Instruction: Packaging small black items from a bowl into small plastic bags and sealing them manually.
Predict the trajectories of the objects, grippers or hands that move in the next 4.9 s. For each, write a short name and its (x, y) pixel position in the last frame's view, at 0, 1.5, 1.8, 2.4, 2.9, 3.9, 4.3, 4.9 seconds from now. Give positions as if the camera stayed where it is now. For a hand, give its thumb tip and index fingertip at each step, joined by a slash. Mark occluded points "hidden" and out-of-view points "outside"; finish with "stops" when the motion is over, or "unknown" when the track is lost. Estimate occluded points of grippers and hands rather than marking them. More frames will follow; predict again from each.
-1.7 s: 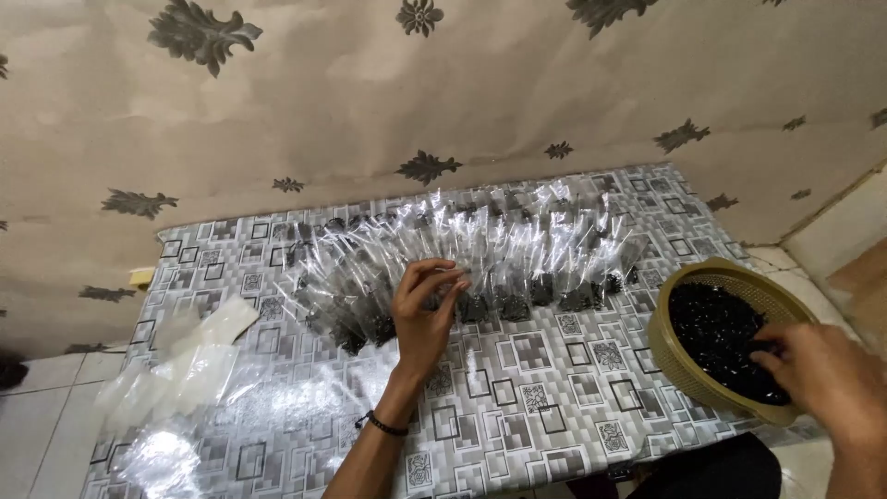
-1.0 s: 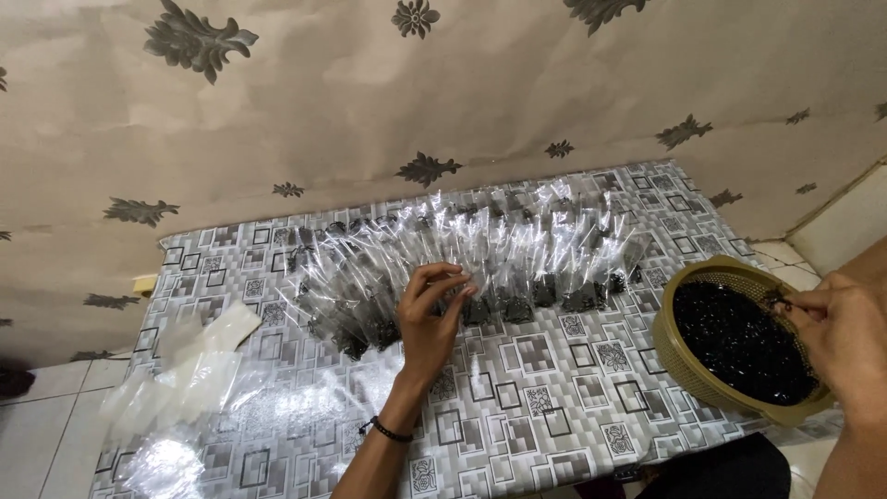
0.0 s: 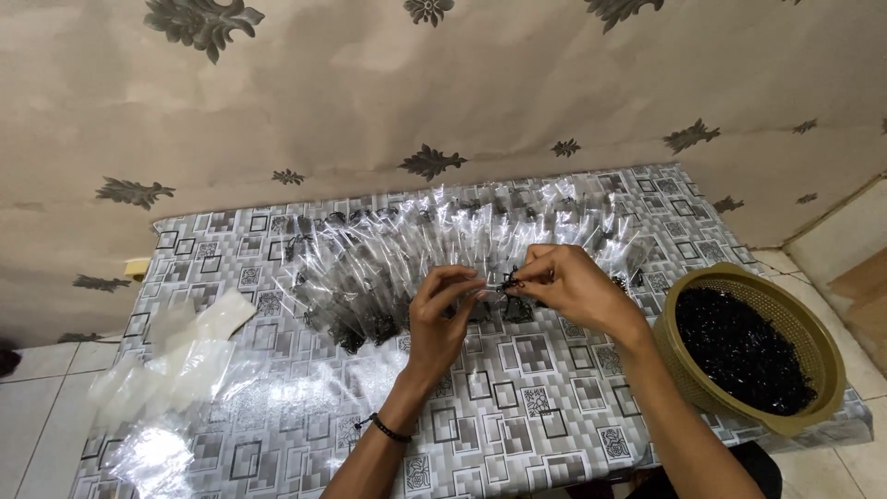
small clear plastic bag: (488, 294) (512, 303) (513, 302) (496, 291) (483, 283) (476, 280) stops
few small black pieces: hidden hidden hidden (489, 360) (489, 360) (485, 358) (474, 364) (461, 369)
left hand: (480, 289)/(486, 282) (509, 309)/(508, 305) (508, 309)/(507, 308) (492, 295)/(492, 291) (480, 289)/(481, 277) (472, 285)/(476, 275) stops
right hand: (520, 292)/(514, 284) (527, 306)/(513, 294) (538, 305)/(524, 302) (554, 341)/(544, 329) (527, 385)/(516, 329) (491, 364)/(482, 354) (495, 387)/(475, 356) (466, 409)/(448, 357)

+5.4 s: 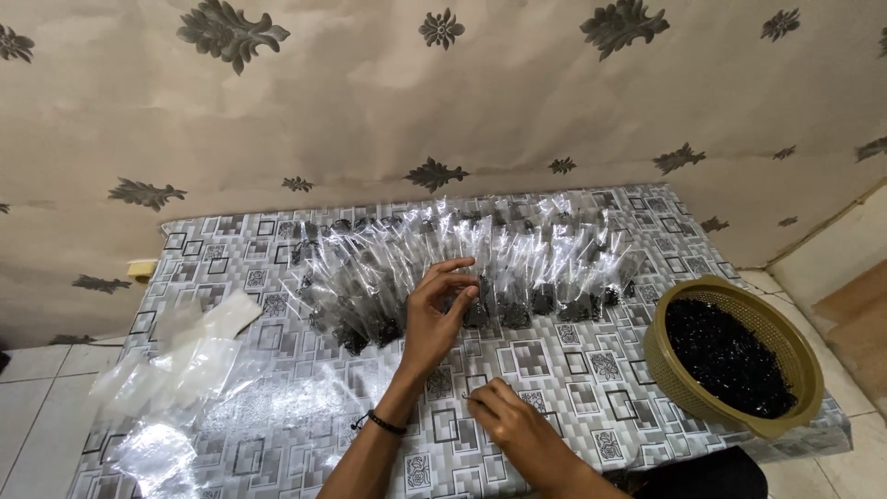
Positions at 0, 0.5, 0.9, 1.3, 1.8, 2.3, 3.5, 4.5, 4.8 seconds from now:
small clear plastic bag: (477, 283) (495, 291) (499, 296) (501, 294) (474, 285) (473, 283) (483, 294) (490, 295) (494, 295)
few small black pieces: (468, 398) (508, 271) (505, 292) hidden hidden hidden hidden hidden hidden
pinch of small black pieces: hidden hidden hidden hidden hidden (714, 338) (739, 327) (506, 280) (503, 293)
left hand: (476, 289)/(478, 280) (491, 299)/(492, 294) (492, 301)/(495, 297) (492, 302)/(495, 297) (467, 284)/(476, 275) (465, 285)/(473, 278) (483, 301)/(485, 293) (494, 307)/(493, 298) (493, 306)/(496, 300)
right hand: (503, 425)/(466, 405) (519, 289)/(511, 282) (517, 298)/(509, 291) (521, 288)/(517, 281) (662, 312)/(668, 280) (716, 347)/(722, 332) (739, 331)/(750, 332) (513, 293)/(513, 281) (518, 306)/(507, 299)

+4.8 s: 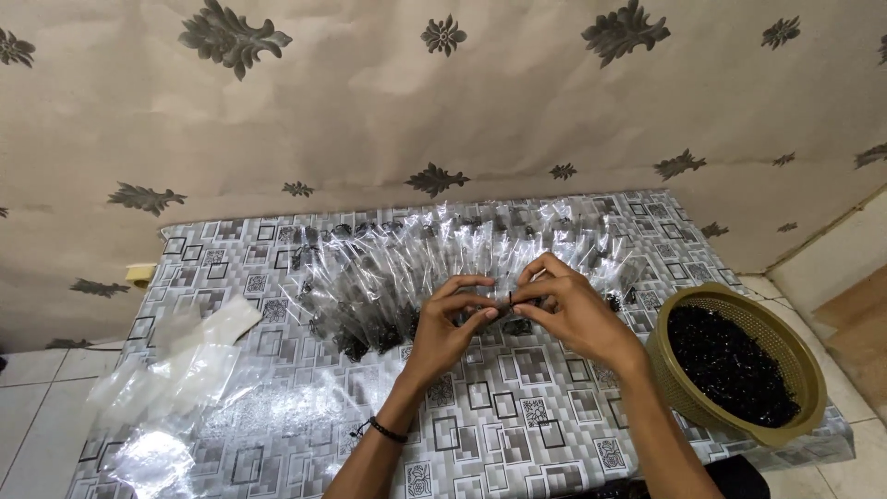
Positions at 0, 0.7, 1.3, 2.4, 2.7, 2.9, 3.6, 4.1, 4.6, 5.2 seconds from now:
small clear plastic bag: (499, 302) (503, 300) (490, 285) (488, 288) (485, 290) stops
left hand: (498, 313)/(500, 306) (494, 307)/(503, 301) (483, 298)/(487, 284) (471, 294)/(475, 280) (480, 304)/(478, 279) (479, 301)/(476, 273) (477, 301)/(472, 274) (479, 300)/(475, 276) (475, 299)/(474, 279) (466, 292)/(474, 285)
right hand: (523, 313)/(511, 306) (514, 299)/(519, 291) (495, 276)/(500, 279) (529, 273)/(497, 285) (514, 280)/(479, 290) (532, 276)/(494, 289) (526, 282)/(486, 304) (527, 281)/(481, 287) (523, 279)/(481, 275) (538, 273)/(492, 274)

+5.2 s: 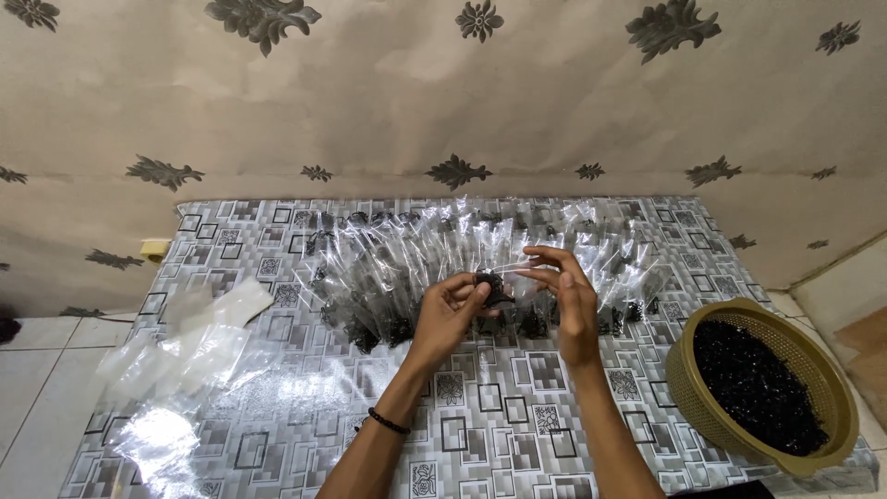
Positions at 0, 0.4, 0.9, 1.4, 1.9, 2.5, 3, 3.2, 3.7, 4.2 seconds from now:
small clear plastic bag: (498, 286) (495, 286) (494, 287) (493, 286) (488, 301) (302, 354) (324, 337) (326, 335) (331, 327) (331, 327)
left hand: (484, 289)/(492, 283) (480, 287)/(487, 280) (489, 289)/(498, 281) (485, 286)/(492, 277) (486, 303)/(485, 285) (284, 344)/(277, 333) (314, 330)/(302, 312) (319, 323)/(304, 309) (249, 357)/(231, 339) (234, 403)/(228, 398)
right hand: (563, 275)/(514, 272) (566, 275)/(515, 287) (555, 280)/(508, 285) (517, 284)/(497, 286) (498, 299)/(517, 272) (512, 282)/(512, 265) (519, 282)/(515, 264) (518, 282)/(513, 265) (517, 283)/(510, 269) (511, 288)/(508, 274)

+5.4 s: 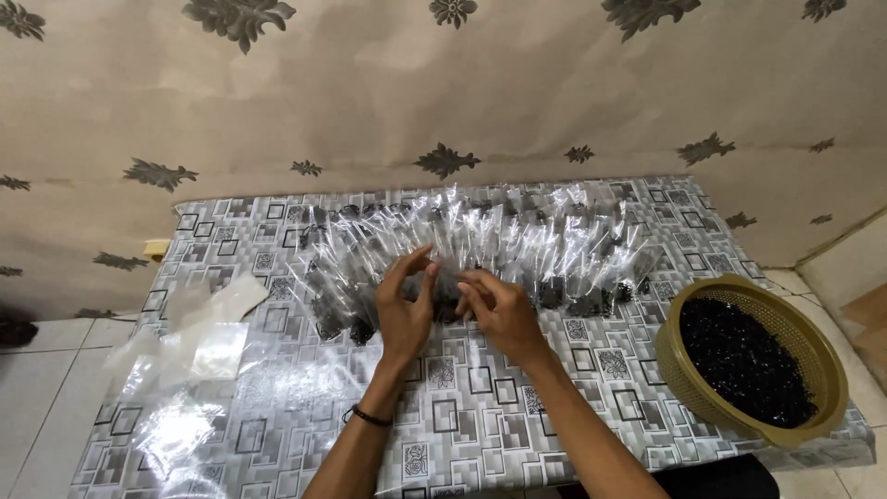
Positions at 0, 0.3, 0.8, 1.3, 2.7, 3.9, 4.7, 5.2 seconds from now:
small clear plastic bag: (445, 281) (460, 288) (469, 287) (472, 280) (466, 285) stops
left hand: (435, 266)/(431, 249) (440, 271)/(443, 269) (453, 280)/(460, 261) (459, 283)/(456, 249) (454, 278)/(459, 264) (453, 285)/(449, 252) (479, 325)/(482, 268) (466, 304)/(464, 295)
right hand: (462, 292)/(452, 287) (484, 270)/(479, 273) (494, 269)/(484, 283) (494, 273)/(489, 290) (504, 275)/(491, 281) (471, 297)/(451, 275) (473, 296)/(444, 265) (490, 292)/(460, 300)

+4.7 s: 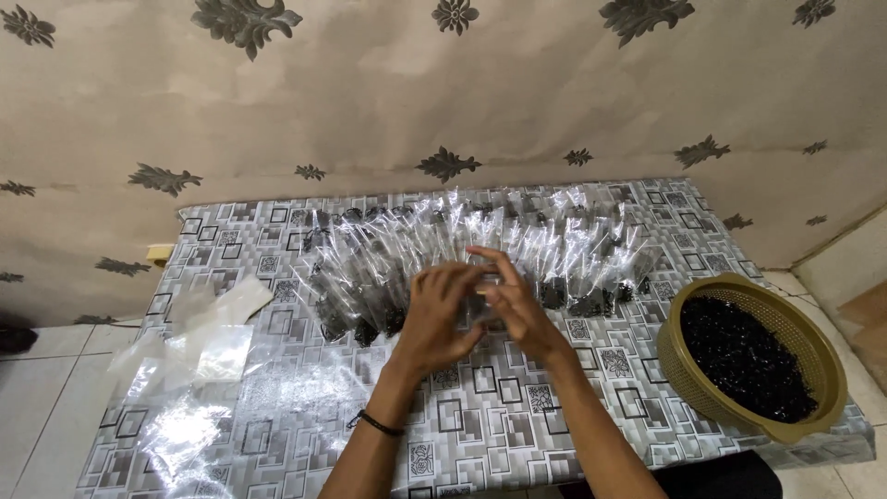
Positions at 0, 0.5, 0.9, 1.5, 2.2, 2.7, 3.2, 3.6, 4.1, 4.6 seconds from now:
small clear plastic bag: (480, 283) (474, 283) (461, 294) (465, 277) (460, 275) (486, 291) (490, 292) (495, 296) (506, 293) (510, 302)
pinch of small black pieces: hidden hidden hidden hidden hidden (727, 341) (767, 329) (743, 308) (515, 291) (517, 300)
left hand: (485, 324)/(488, 267) (472, 304)/(470, 294) (469, 302)/(463, 287) (469, 287)/(461, 257) (463, 277)/(461, 266) (482, 291)/(488, 276) (487, 296)/(489, 278) (485, 299)/(492, 281) (495, 302)/(502, 289) (502, 308)/(511, 299)
right hand: (481, 293)/(451, 264) (497, 290)/(466, 299) (453, 319)/(451, 310) (480, 300)/(471, 264) (635, 259)/(631, 248) (727, 352)/(734, 331) (764, 333)/(777, 323) (743, 315)/(750, 294) (524, 305)/(517, 289) (527, 315)/(518, 304)

